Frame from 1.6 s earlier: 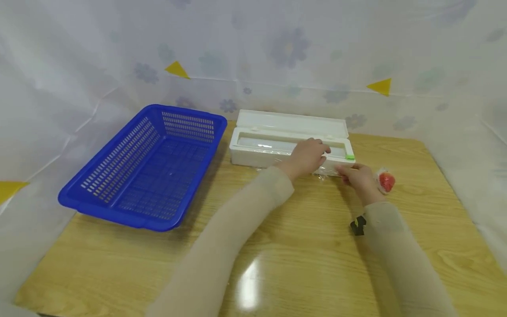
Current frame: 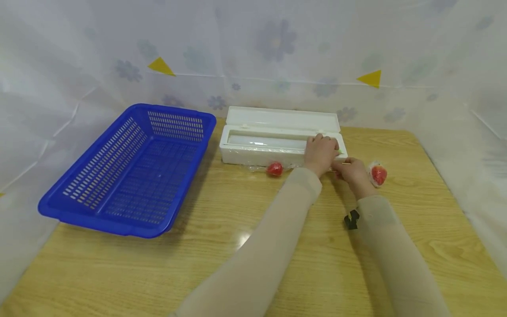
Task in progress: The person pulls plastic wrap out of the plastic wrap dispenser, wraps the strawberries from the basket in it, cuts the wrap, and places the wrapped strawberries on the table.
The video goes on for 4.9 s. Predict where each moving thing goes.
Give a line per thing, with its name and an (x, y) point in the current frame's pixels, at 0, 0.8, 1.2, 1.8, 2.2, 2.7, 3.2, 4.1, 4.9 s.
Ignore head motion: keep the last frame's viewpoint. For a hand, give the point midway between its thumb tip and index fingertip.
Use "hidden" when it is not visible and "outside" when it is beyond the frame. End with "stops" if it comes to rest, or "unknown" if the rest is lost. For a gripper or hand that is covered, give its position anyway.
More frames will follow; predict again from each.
green cutter slider: hidden (336, 152) (329, 151) (322, 151) (318, 150) (312, 150) (302, 149) (290, 148) (277, 148)
sheet of clear plastic wrap: (291, 169) (290, 168) (288, 168) (307, 174) (306, 173) (303, 173) (297, 172) stops
left hand: (342, 152) (340, 153) (334, 152) (326, 151) (322, 151) (316, 150) (306, 149) (293, 148) (280, 147)

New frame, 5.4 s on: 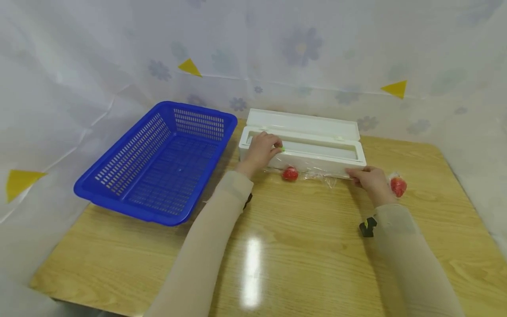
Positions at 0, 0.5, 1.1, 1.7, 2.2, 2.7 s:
green cutter slider: (280, 150) (276, 148) (269, 147) (253, 144) (249, 144) (244, 143)
left hand: (284, 148) (283, 148) (275, 146) (259, 143) (255, 143) (251, 141)

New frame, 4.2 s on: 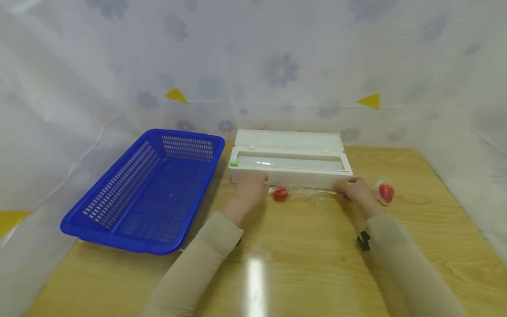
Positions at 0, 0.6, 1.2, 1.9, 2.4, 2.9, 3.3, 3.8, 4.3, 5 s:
red strawberry: (280, 194) (280, 194) (283, 199) (284, 198) (285, 191) (286, 184) (288, 178) (287, 170) (284, 171) (286, 166)
sheet of clear plastic wrap: hidden (305, 200) (306, 203) (287, 198) (288, 191) (288, 185) (289, 180) (290, 175) (290, 175) (293, 169)

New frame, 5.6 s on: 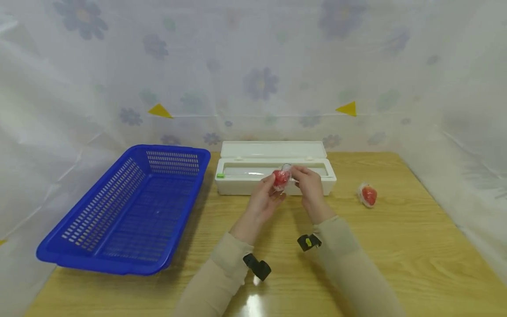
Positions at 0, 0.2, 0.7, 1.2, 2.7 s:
red strawberry: (280, 179) (274, 175) (279, 179) (276, 182) (353, 188)
sheet of clear plastic wrap: (283, 176) (278, 173) (281, 176) (279, 179) (353, 188)
left hand: (278, 174) (273, 171) (277, 174) (278, 175) (251, 181)
right hand: (293, 167) (288, 169) (287, 171) (280, 174) (356, 186)

